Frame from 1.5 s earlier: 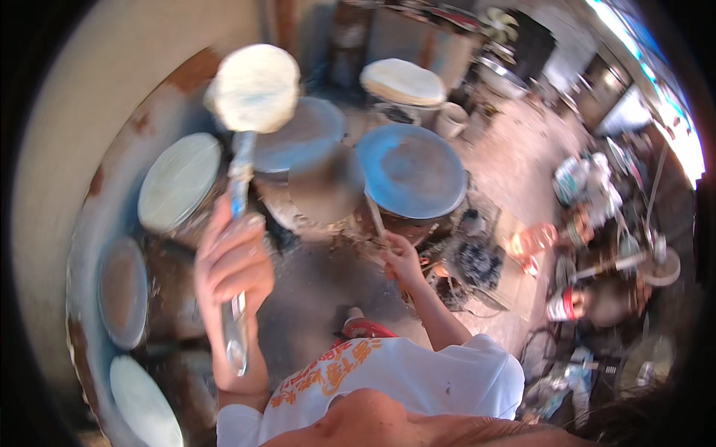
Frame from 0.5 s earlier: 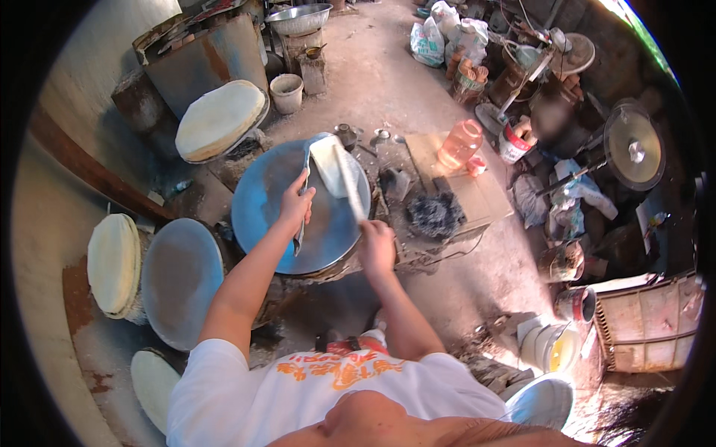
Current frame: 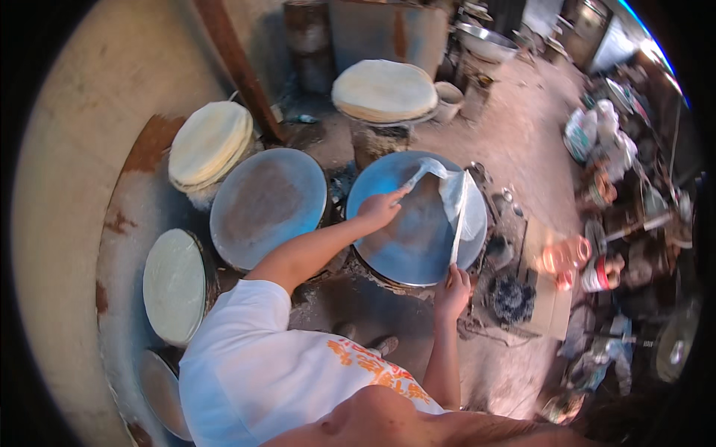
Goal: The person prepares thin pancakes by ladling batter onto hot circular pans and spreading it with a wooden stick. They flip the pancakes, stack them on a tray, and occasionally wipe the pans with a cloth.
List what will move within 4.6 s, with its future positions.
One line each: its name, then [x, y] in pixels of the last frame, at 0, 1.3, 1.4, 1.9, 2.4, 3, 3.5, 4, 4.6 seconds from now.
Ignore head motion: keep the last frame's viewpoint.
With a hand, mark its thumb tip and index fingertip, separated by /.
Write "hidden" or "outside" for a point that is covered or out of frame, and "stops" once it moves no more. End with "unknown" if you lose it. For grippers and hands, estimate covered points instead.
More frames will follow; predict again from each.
metal ladle: [414, 181] [361, 225] [360, 235] [382, 282] [390, 282] [369, 280] [301, 269] [264, 293] [358, 261]
flat wooden spreading stick: [460, 223] [442, 188] [411, 199] [398, 231] [395, 202] [430, 217] [346, 256] [418, 269] [457, 242]
left hand: [396, 210]/[404, 192] [364, 269]/[357, 245] [365, 280]/[355, 256] [382, 322]/[380, 298] [386, 332]/[380, 307] [377, 328]/[366, 306] [321, 323]/[303, 284] [288, 344]/[269, 305] [361, 313]/[349, 276]
right hand: [449, 274]/[453, 261] [466, 226]/[459, 215] [446, 231]/[437, 223] [449, 236]/[439, 230] [445, 221]/[437, 214] [476, 249]/[466, 241] [353, 282]/[353, 275] [402, 297]/[403, 289] [456, 280]/[448, 274]

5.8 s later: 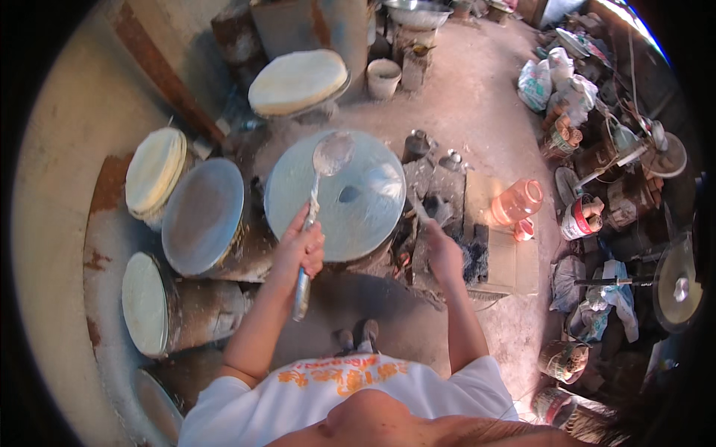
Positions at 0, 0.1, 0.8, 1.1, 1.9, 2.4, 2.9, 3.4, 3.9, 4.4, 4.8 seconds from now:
metal ladle: [315, 190] [308, 196] [317, 227] [336, 233] [324, 211] [228, 445] hidden hidden hidden hidden hidden
flat wooden spreading stick: [418, 209] [402, 209] [351, 232] [390, 200] [384, 227] [296, 347] outside [166, 363] [150, 359] [126, 240] [144, 224]
left hand: [318, 225]/[315, 202] [308, 221]/[309, 203] [328, 225]/[323, 237] [317, 243]/[316, 263] [328, 227]/[328, 241] outside outside outside outside [170, 357]/[161, 343] [158, 354]/[151, 344]
right hand: [428, 241]/[425, 225] [420, 252]/[417, 236] [369, 274]/[368, 263] [408, 254]/[403, 244] [438, 268]/[435, 254] [351, 326]/[338, 321] [286, 423]/[277, 418] [176, 324]/[168, 323] [157, 317]/[153, 317] [153, 242]/[160, 238] [167, 239]/[174, 236]

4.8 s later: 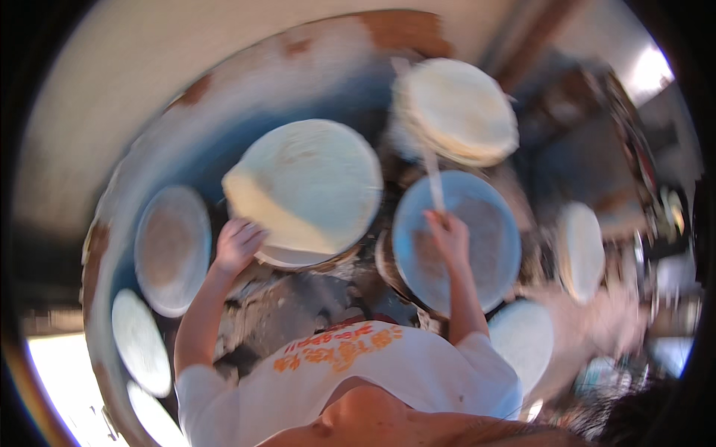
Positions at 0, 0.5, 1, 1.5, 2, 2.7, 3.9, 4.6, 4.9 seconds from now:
metal ladle: hidden hidden hidden outside outside outside [447, 428] [486, 241] [479, 209]
flat wooden spreading stick: [427, 156] [253, 230] [186, 393] outside outside outside [438, 343] [491, 284] [499, 281]
left hand: [256, 246]/[265, 233] [226, 332]/[221, 322] [238, 445]/outside outside outside outside [417, 423]/[394, 443] [460, 267]/[479, 249] [448, 235]/[465, 219]
right hand: [430, 216]/[432, 218] [312, 257]/[309, 239] [222, 392]/[209, 384] [224, 446]/outside outside/[247, 446] outside [409, 383]/[424, 370] [454, 323]/[472, 310] [466, 322]/[480, 307]

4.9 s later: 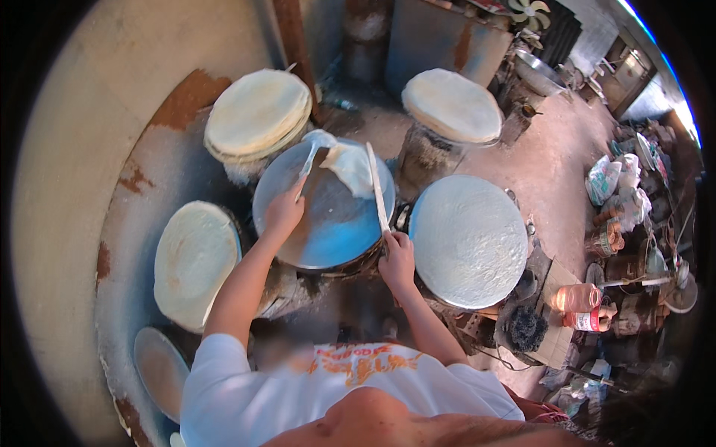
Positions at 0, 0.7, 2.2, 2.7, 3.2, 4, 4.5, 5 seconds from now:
metal ladle: [309, 162] [261, 197] [311, 250] [276, 280] [290, 274] [204, 288] [202, 309] [263, 278]
flat wooden spreading stick: [378, 193] [344, 182] [313, 200] [328, 208] [330, 214] [276, 252] [337, 253] [376, 222]
left hand: [304, 202]/[306, 179] [272, 225]/[265, 206] [325, 307]/[311, 284] [296, 327]/[278, 306] [315, 321]/[297, 303] [221, 324]/[209, 289] [221, 347]/[208, 309] [274, 316]/[258, 276]
right hand: [386, 249]/[384, 227] [367, 230]/[359, 216] [369, 197]/[356, 191] [384, 188]/[370, 187] [377, 206]/[362, 203] [279, 271]/[282, 264] [328, 275]/[330, 264] [380, 256]/[378, 244]

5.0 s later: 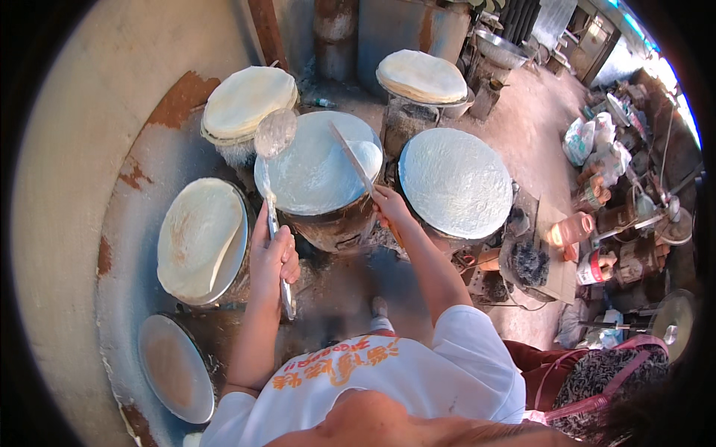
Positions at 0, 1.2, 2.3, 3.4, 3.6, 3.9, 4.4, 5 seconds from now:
metal ladle: [270, 199] [313, 164] outside hidden hidden hidden hidden hidden
flat wooden spreading stick: [360, 171] [391, 169] [347, 376] hidden hidden hidden hidden hidden
left hand: [283, 231]/[264, 204] [318, 166]/[314, 169] outside [239, 285]/[227, 273] [243, 181]/[240, 177] [234, 164]/[232, 165] [224, 247]/[217, 247] [201, 283]/[181, 281]
right hand: [370, 199]/[366, 192] [417, 198]/[412, 195] [360, 359]/[346, 366] [331, 141]/[327, 144] [311, 94]/[310, 100] [286, 85]/[287, 92] [263, 77]/[273, 87] [258, 62]/[259, 78]

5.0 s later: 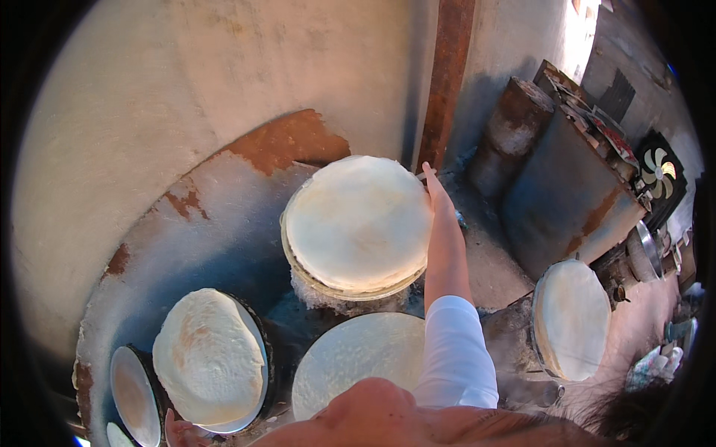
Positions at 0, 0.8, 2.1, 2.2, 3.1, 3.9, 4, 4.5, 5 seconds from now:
stack of thin pancakes: [358, 223] [357, 227] [349, 217] [357, 216] [370, 219] [596, 313] [583, 320] stops
left hand: [189, 425]/[172, 404] [191, 432]/[172, 410] [313, 274]/[345, 282] [313, 270]/[344, 273] [267, 210]/[294, 200] [564, 274]/[565, 270] [556, 280]/[556, 277] [427, 360]/[425, 331] [212, 437]/[196, 419]
right hand: [427, 161]/[417, 178] [409, 170]/[429, 178] [389, 163]/[396, 157] [401, 167]/[407, 162] [434, 186]/[439, 182] [615, 335]/[624, 324] [600, 342]/[609, 333] [594, 373]/[608, 367] [256, 430]/[245, 420]

